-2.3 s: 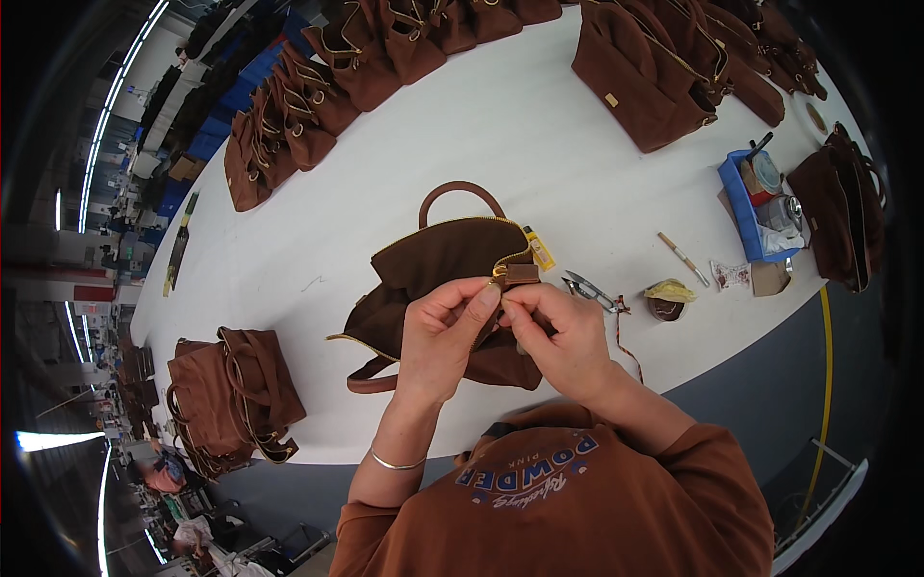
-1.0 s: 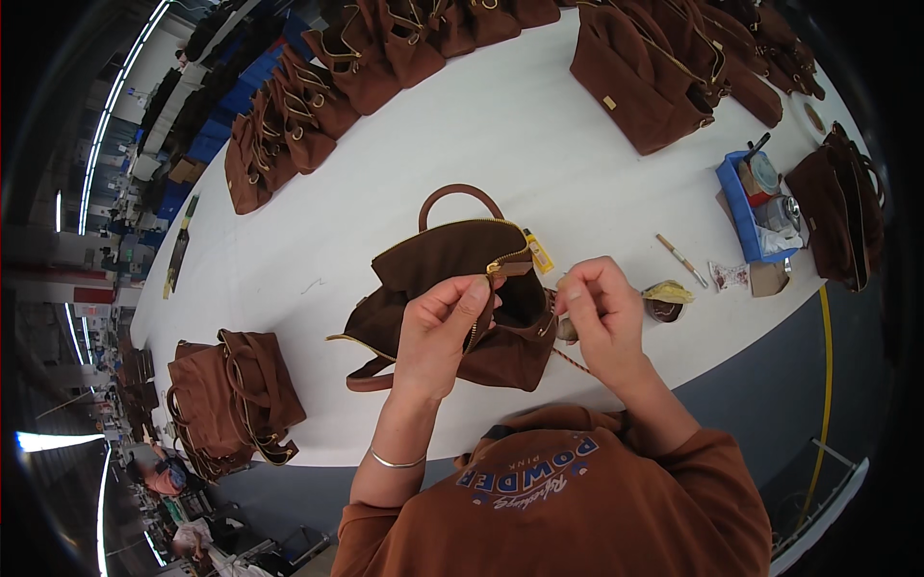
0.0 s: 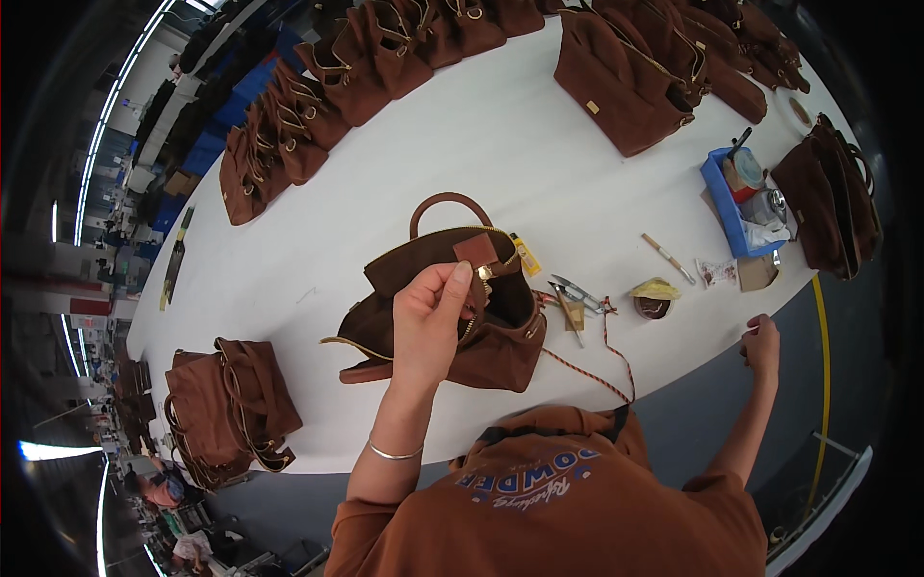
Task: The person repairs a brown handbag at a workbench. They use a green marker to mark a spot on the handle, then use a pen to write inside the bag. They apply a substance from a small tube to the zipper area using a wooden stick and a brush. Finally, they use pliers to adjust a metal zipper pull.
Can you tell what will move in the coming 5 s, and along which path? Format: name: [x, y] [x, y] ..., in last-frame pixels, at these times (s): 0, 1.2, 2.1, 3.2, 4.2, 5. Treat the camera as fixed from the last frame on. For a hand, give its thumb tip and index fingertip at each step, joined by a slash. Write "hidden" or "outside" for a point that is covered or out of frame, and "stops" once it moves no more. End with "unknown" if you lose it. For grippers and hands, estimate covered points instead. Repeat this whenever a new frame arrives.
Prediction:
open brown handbag with gold zipper: [445, 303] [440, 302] [464, 303] [453, 301] [475, 301] [443, 301]
wooden-handled brush with metal ferrule: [569, 316] [569, 316] [569, 316] [569, 312] [804, 196] [668, 186]
small gray-brown rubbing pad: hidden [551, 347] hidden hidden [612, 354] [612, 354]
left hand: [463, 266]/[478, 277] [462, 274]/[474, 283] [453, 272]/[472, 263] [460, 287]/[467, 260] [457, 302]/[464, 262] [464, 307]/[462, 257]
right hand: [750, 331]/[750, 334] [537, 318]/[536, 337] [576, 357]/[585, 360] [578, 331]/[580, 315] [791, 196]/[794, 199] [658, 188]/[659, 178]

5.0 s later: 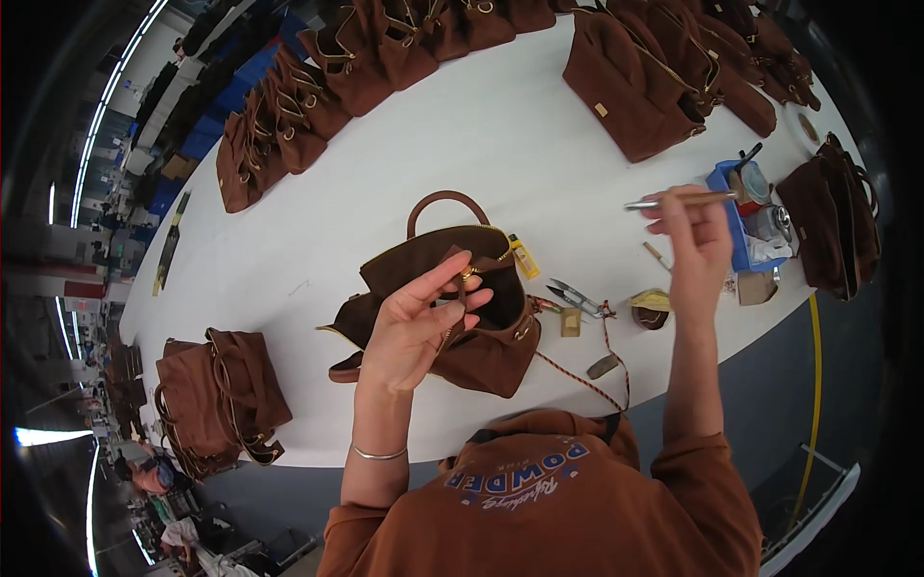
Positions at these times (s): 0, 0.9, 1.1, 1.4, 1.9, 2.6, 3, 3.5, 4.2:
wooden-handled brush with metal ferrule: [681, 201] [514, 265] [509, 264] [502, 266] [508, 262] [510, 265] [515, 272] [527, 270] [549, 246]
left hand: [461, 310]/[462, 257] [460, 308]/[462, 257] [460, 311]/[463, 262] [462, 310]/[463, 262] [463, 312]/[464, 261] [462, 313]/[460, 262] [463, 312]/[462, 263] [461, 309]/[462, 259] [444, 285]/[464, 258]
right hand: [668, 200]/[670, 189] [490, 285]/[497, 265] [490, 284]/[494, 267] [488, 287]/[486, 266] [492, 277]/[494, 260] [493, 278]/[496, 259] [483, 294]/[481, 284] [497, 280]/[497, 277] [526, 247]/[509, 251]

